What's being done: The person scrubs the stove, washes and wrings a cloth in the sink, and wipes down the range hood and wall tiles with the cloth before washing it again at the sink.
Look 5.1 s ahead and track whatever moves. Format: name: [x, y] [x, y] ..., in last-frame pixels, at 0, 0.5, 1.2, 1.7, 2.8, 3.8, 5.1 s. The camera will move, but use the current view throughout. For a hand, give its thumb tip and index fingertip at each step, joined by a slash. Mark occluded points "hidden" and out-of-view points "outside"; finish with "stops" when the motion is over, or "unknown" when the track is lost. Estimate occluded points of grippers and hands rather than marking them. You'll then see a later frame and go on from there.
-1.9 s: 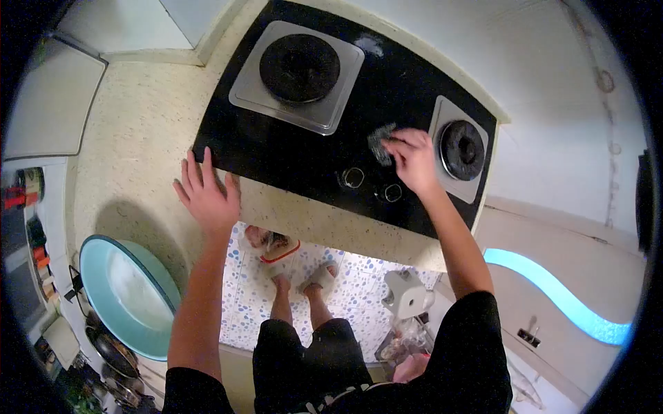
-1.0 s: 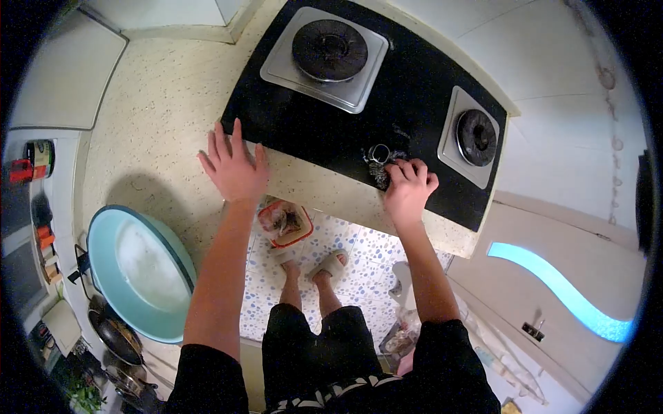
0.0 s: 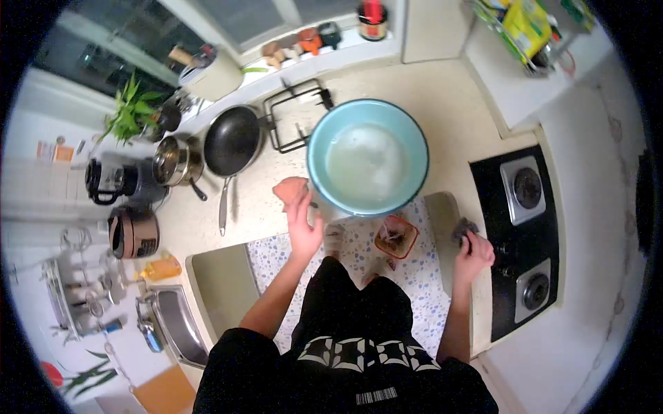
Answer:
steel wool scrubber: [463, 231] [363, 161] [369, 163] [369, 163] hidden hidden hidden
salmon-pink cloth with gray trim: [291, 190] [290, 188] [283, 173] [218, 233] [183, 350] [172, 324] [184, 327]
chrome faucet: hidden hidden hidden hidden [129, 334] [134, 315] [139, 313]
left hand: [318, 215]/[311, 193] [292, 202]/[286, 181] [259, 175]/[273, 171] [196, 243]/[207, 235] [168, 369]/[167, 360] [164, 323]/[166, 321] [179, 334]/[181, 329]
right hand: [465, 239]/[468, 231] [356, 173]/[356, 156] [290, 199]/[301, 182] [217, 218]/[214, 217] [181, 326]/[184, 324] [158, 309]/[154, 301] [167, 315]/[168, 323]

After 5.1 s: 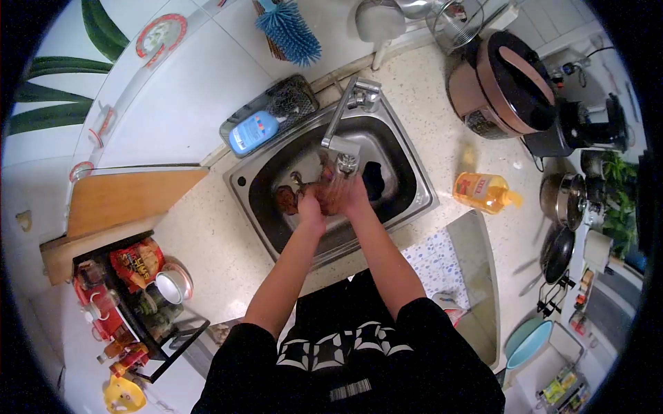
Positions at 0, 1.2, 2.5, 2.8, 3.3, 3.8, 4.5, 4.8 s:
salmon-pink cloth with gray trim: [334, 193] [338, 187] [344, 183] [346, 182] [336, 194] [285, 202] [238, 223] [238, 223]
dark blue cloth: [373, 180] [373, 180] [373, 180] [372, 182] [372, 186] [371, 189] [322, 202] [341, 191]
left hand: [310, 185]/[320, 182] [327, 175]/[347, 174] [337, 162]/[345, 163] [333, 169]/[344, 161] [323, 170]/[331, 182] [288, 194]/[286, 200] [309, 195]/[310, 186] [326, 177]/[336, 173]
right hand: [353, 163]/[332, 163] [338, 175]/[342, 178] [361, 174]/[349, 169] [374, 168]/[362, 163] [359, 184]/[379, 173] [365, 189]/[377, 183] [340, 188]/[328, 183] [340, 184]/[347, 176]

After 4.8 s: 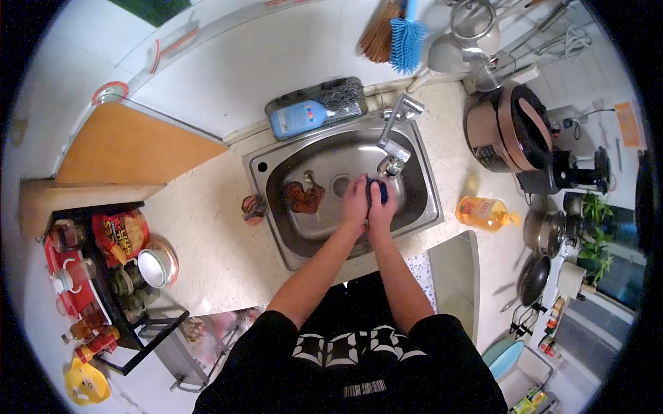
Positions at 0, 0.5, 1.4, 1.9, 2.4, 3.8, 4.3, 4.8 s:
dark blue cloth: [375, 191] [376, 186] [377, 191] [371, 193] [383, 192] [359, 202] [366, 203] [365, 203]
left hand: [361, 176]/[367, 175] [363, 173]/[362, 180] [364, 177]/[354, 170] [358, 175]/[373, 177] [370, 170]/[389, 173] [353, 190]/[350, 202] [349, 193]/[350, 185] [352, 188]/[355, 196]
right hand: [374, 185]/[377, 180] [386, 178]/[378, 181] [388, 177]/[373, 174] [396, 176]/[391, 168] [375, 128]/[376, 111] [368, 193]/[363, 200] [383, 192]/[369, 189] [370, 194]/[367, 192]

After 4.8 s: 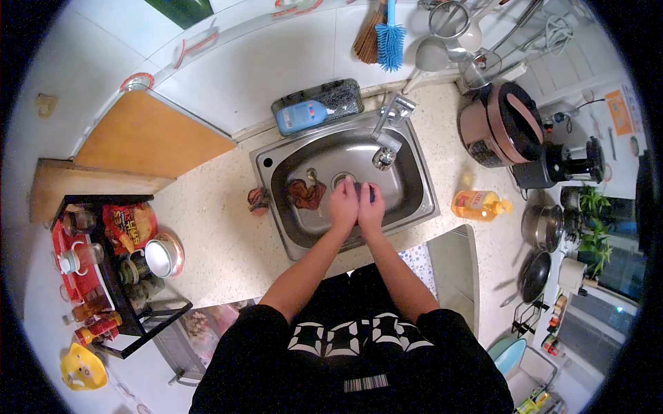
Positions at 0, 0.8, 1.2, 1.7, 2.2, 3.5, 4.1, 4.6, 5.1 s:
dark blue cloth: [362, 191] [356, 202] [358, 197] [358, 188] [359, 191] [364, 192] [350, 197] [360, 196] [349, 196]
left hand: [350, 178]/[353, 186] [346, 180]/[344, 179] [348, 178]/[362, 182] [347, 175]/[357, 183] [343, 183]/[364, 186] [361, 172]/[356, 185] [334, 174]/[342, 183] [354, 184]/[352, 189] [342, 188]/[340, 190]
right hand: [366, 184]/[364, 183] [367, 183]/[359, 188] [367, 183]/[377, 172] [367, 192]/[360, 186] [353, 185]/[355, 182] [372, 179]/[359, 173] [368, 184]/[357, 176] [371, 185]/[367, 192] [358, 185]/[357, 195]

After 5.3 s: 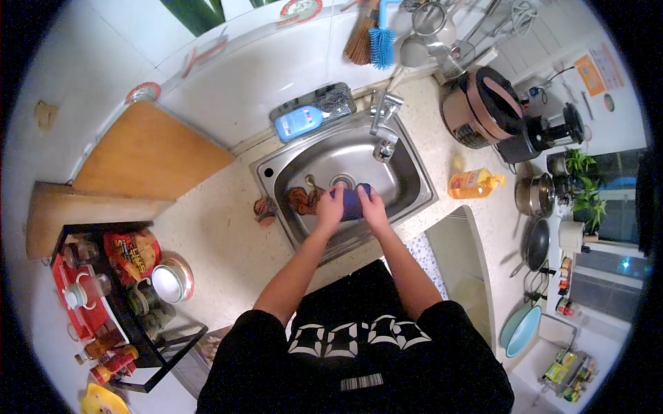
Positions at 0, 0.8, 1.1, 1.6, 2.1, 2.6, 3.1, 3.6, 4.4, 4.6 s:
dark blue cloth: [352, 203] [469, 273] [486, 324] [499, 357] [491, 370] [494, 370] [483, 391] outside outside outside
left hand: [340, 185]/[342, 187] [468, 271]/[465, 270] [500, 305]/[498, 303] [519, 338]/[513, 339] [504, 354]/[495, 355] [510, 355]/[515, 352] [501, 379]/[498, 379] outside outside outside
right hand: [358, 188]/[357, 191] [483, 270]/[477, 267] [489, 331]/[490, 324] [492, 372]/[492, 368] [492, 390]/[492, 387] [481, 387]/[485, 389] [465, 410]/[462, 411] outside outside outside

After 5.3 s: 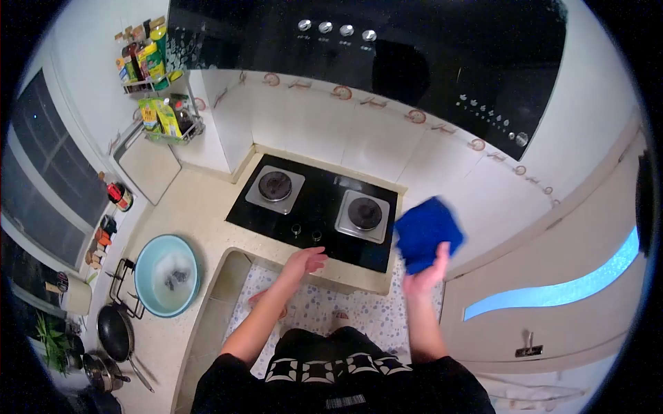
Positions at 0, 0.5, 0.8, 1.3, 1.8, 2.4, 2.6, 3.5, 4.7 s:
dark blue cloth: [427, 234] [495, 94] outside [471, 7] outside outside outside outside [362, 62]
left hand: [312, 250]/[323, 249] [323, 246]/[332, 244] [322, 241]/[330, 239] [322, 244]/[331, 243] [331, 246]/[341, 246] [347, 247]/[354, 248] [364, 247]/[371, 248] [475, 9]/outside [356, 150]/[340, 79]
right hand: [447, 243]/[436, 226] [450, 113]/[491, 73] outside [442, 34]/outside outside outside outside outside [347, 102]/[335, 65]

